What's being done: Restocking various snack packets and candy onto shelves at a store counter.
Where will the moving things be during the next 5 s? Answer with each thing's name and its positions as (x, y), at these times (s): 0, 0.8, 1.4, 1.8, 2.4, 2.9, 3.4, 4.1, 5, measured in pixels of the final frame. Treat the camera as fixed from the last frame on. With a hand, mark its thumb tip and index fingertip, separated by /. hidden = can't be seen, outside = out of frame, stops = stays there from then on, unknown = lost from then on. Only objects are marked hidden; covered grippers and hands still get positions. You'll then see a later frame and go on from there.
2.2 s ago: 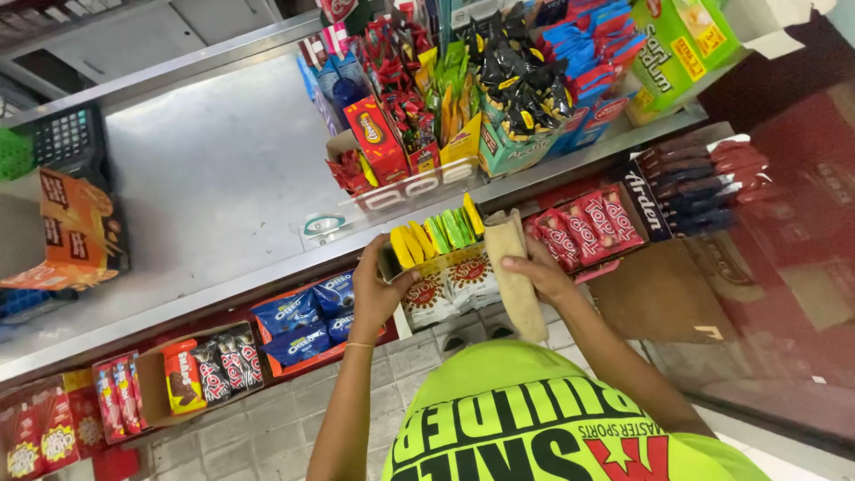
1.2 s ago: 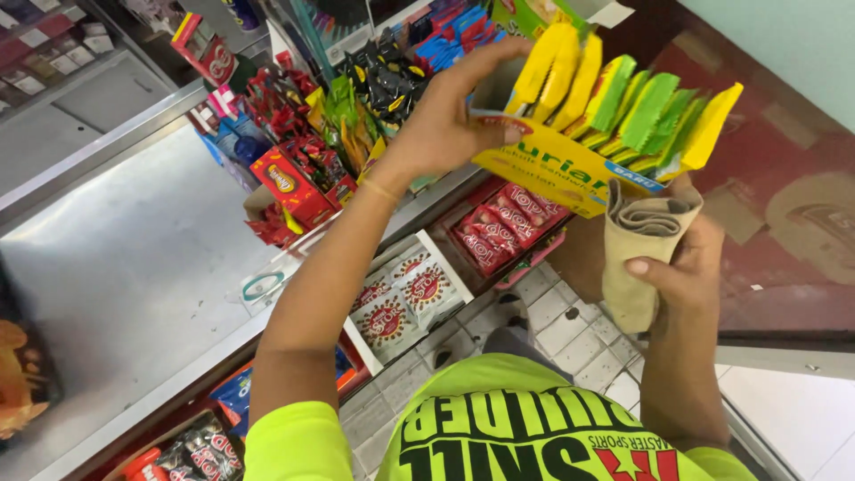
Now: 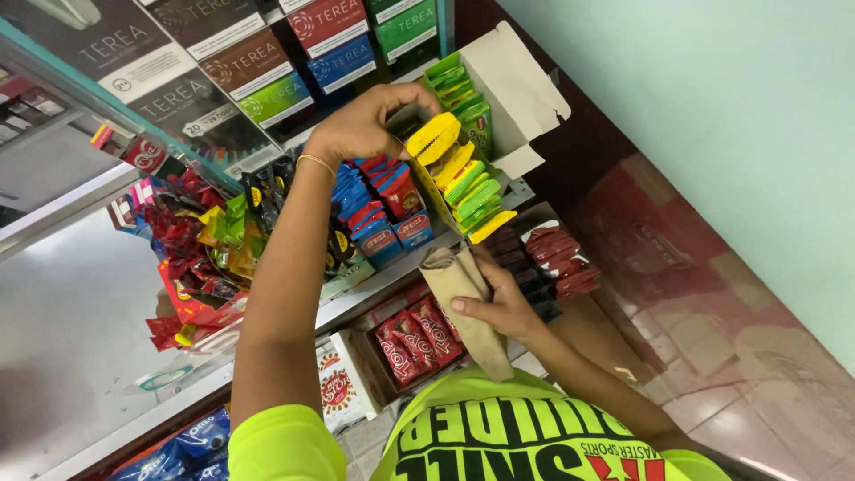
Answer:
folded beige cloth: (465, 307) (484, 271) (504, 253) (544, 268) (545, 283) (519, 293) (530, 282) (528, 267) (538, 272)
blue Slai O'lai display box: (407, 216) (407, 216) (407, 216) (407, 216) (407, 216) (425, 207) (416, 206) (457, 270) (442, 300)
bunch of Slai O'lai packets: (393, 184) (393, 184) (393, 184) (393, 184) (393, 184) (404, 172) (386, 161) (444, 244) (439, 278)
left hand: (401, 157)/(436, 120) (409, 133)/(416, 132) (428, 143)/(413, 119) (481, 250)/(464, 219) (469, 250)/(434, 212) (429, 236)/(421, 219) (417, 212)/(409, 201) (470, 307)/(462, 301) (447, 339)/(404, 316)
right hand: (456, 307)/(451, 268) (469, 264)/(468, 230) (497, 237)/(490, 211) (533, 245)/(520, 228) (537, 258)/(524, 247) (503, 271)/(493, 252) (520, 257)/(506, 243) (519, 242)/(514, 229) (533, 261)/(511, 237)

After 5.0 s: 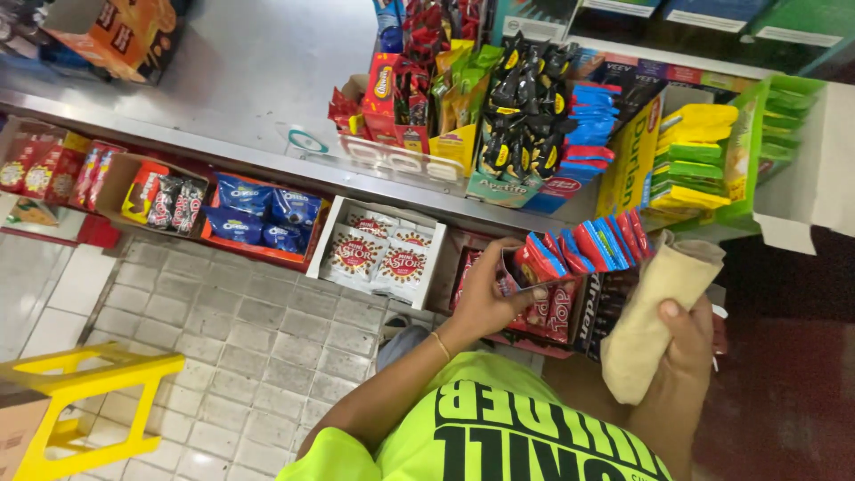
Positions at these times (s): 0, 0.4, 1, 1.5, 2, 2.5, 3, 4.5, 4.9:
folded beige cloth: (657, 318) (552, 306) (388, 256) (414, 270) (422, 271) (402, 272) (397, 270) (601, 316) (627, 303)
blue Slai O'lai display box: (568, 265) (423, 244) (160, 100) (225, 59) (174, 37) (166, 45) (57, 55) (600, 208) (627, 191)
bunch of Slai O'lai packets: (588, 247) (411, 211) (104, 80) (197, 16) (228, 25) (250, 70) stops
left hand: (538, 296)/(523, 247) (416, 285)/(387, 229) (204, 137)/(156, 124) (253, 87)/(204, 61) (209, 68)/(193, 39) (211, 74)/(230, 62) (91, 65)/(99, 54) (572, 276)/(549, 218) (581, 240)/(596, 225)
right hand: (666, 307)/(663, 271) (553, 313)/(550, 260) (382, 238)/(385, 209) (411, 249)/(428, 224) (420, 251)/(438, 230) (393, 255)/(416, 232) (388, 254)/(406, 232) (611, 292)/(620, 271) (647, 276)/(650, 257)

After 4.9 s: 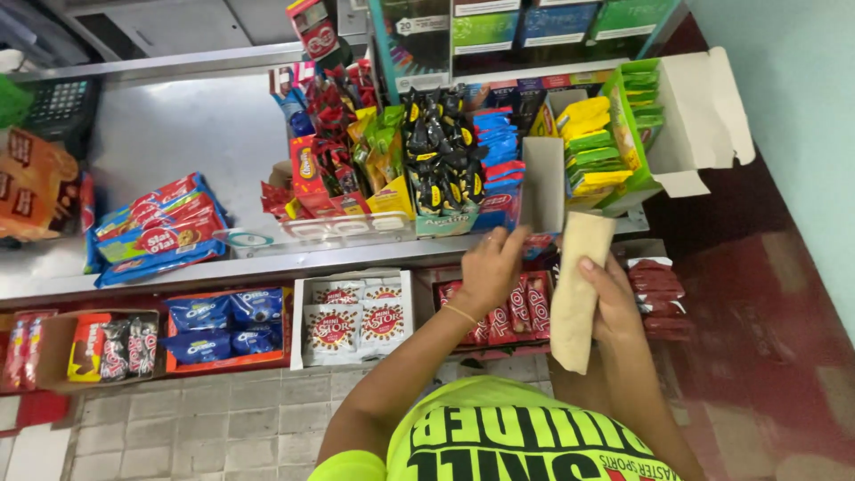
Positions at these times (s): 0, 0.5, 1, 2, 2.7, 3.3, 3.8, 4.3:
folded beige cloth: (580, 290) (576, 312) (538, 260) (484, 351) (308, 308) (413, 252) (336, 289) (452, 345)
blue Slai O'lai display box: (541, 194) (528, 170) stops
red and blue Slai O'lai packet: (88, 216) (88, 216) (88, 216) (120, 204) (279, 221) (364, 295) (311, 237) (345, 191)
left hand: (520, 247)/(527, 229) (513, 253)/(508, 205) (360, 304)/(358, 295) (125, 220)/(119, 225) (234, 226)/(289, 218) (353, 319)/(369, 278) (305, 259)/(337, 252) (307, 164)/(340, 139)
right hand: (586, 261)/(583, 242) (584, 283)/(548, 271) (549, 240)/(530, 224) (520, 367)/(500, 309) (291, 315)/(315, 269) (404, 228)/(431, 211) (319, 283)/(331, 252) (435, 340)/(445, 313)

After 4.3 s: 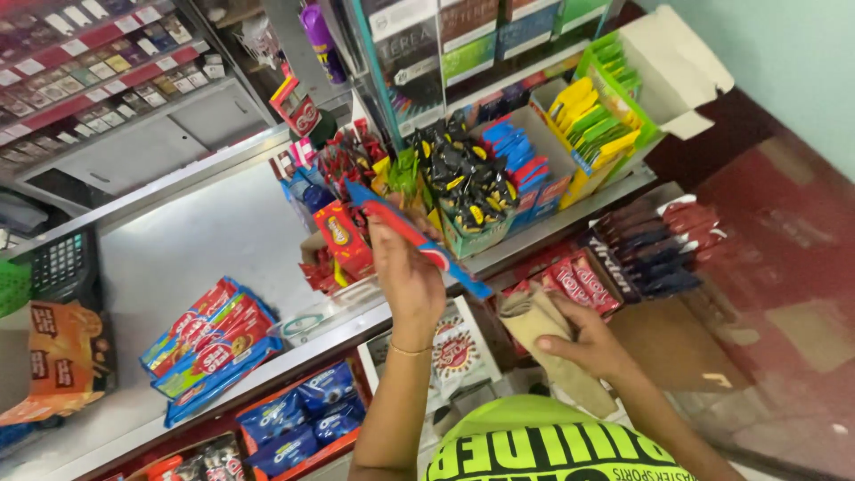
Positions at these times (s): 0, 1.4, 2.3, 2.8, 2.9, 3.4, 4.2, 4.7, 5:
folded beige cloth: (554, 347) (668, 285) (691, 274) (678, 262) (645, 276) (526, 334) (525, 355) (503, 347) (418, 391)
red and blue Slai O'lai packet: (414, 240) (501, 139) (526, 116) stops
red and blue Slai O'lai packet: (223, 382) (223, 382) (223, 382) (223, 382) (223, 382) (237, 386) (254, 380) (193, 433) (282, 402)
left hand: (379, 228)/(393, 197) (480, 107)/(485, 107) (493, 97)/(497, 94) (347, 299)/(348, 312) (322, 337)/(329, 363) (242, 393)/(236, 387) (258, 403)/(238, 393) (225, 417)/(201, 425) (248, 395)/(284, 348)
right hand: (536, 350)/(531, 321) (664, 265)/(655, 254) (698, 257)/(667, 245) (706, 234)/(652, 230) (673, 240)/(620, 258) (545, 300)/(496, 299) (549, 323)/(502, 318) (516, 315)/(480, 323) (407, 387)/(400, 337)

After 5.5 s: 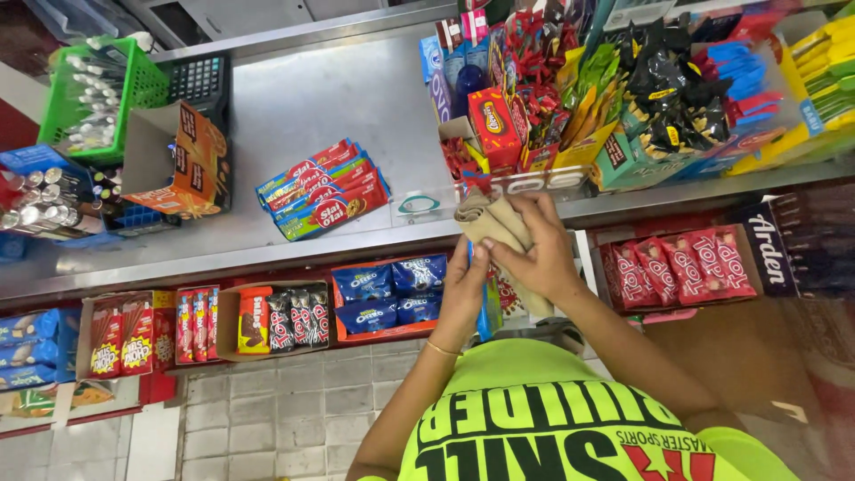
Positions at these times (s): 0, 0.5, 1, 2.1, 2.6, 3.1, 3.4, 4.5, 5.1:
folded beige cloth: (504, 247) (485, 231) (524, 310) (717, 234) (754, 262) outside outside outside outside
red and blue Slai O'lai packet: (484, 287) (455, 262) (422, 239) (739, 208) outside outside outside (752, 33) (750, 45)
left hand: (484, 243)/(479, 220) (434, 246)/(438, 226) (391, 221)/(389, 202) (693, 217)/(700, 177) (848, 32)/(803, 2) outside outside (678, 33)/outside (679, 20)/(688, 7)
right hand: (486, 243)/(499, 199) (469, 235)/(476, 189) (525, 327)/(505, 289) (705, 223)/(729, 191) (733, 257)/(751, 224) outside outside outside outside

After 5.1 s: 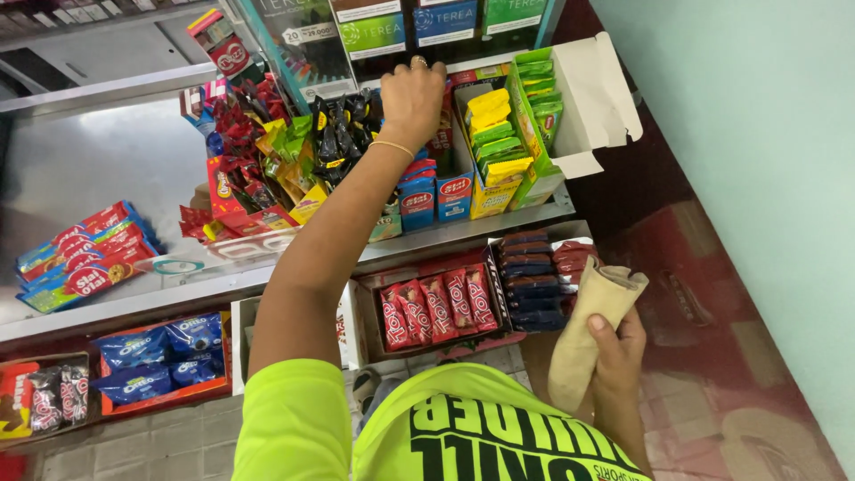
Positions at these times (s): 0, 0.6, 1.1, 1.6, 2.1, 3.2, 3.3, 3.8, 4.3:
folded beige cloth: (592, 337) (591, 331) (600, 338) (597, 334) (594, 335) (551, 326) (535, 324) (406, 341) (413, 363)
red and blue Slai O'lai packet: (442, 120) (444, 128) (438, 127) (443, 130) (456, 156) stops
red, green and blue Slai O'lai packet: (88, 279) (88, 279) (88, 279) (88, 279) (88, 279) (88, 279) (88, 279) (92, 271) (26, 272)
left hand: (423, 89)/(427, 79) (429, 95)/(436, 86) (422, 104)/(445, 86) (430, 100)/(429, 100) (438, 104)/(432, 80) (253, 144)/(253, 137) (152, 181)/(140, 169) (136, 267)/(125, 246) (56, 247)/(23, 246)
right hand: (596, 322)/(602, 292) (595, 318)/(599, 287) (604, 324)/(609, 296) (599, 321)/(604, 291) (598, 323)/(602, 294) (579, 302)/(538, 270) (564, 301)/(518, 275) (431, 315)/(397, 289) (446, 345)/(417, 319)

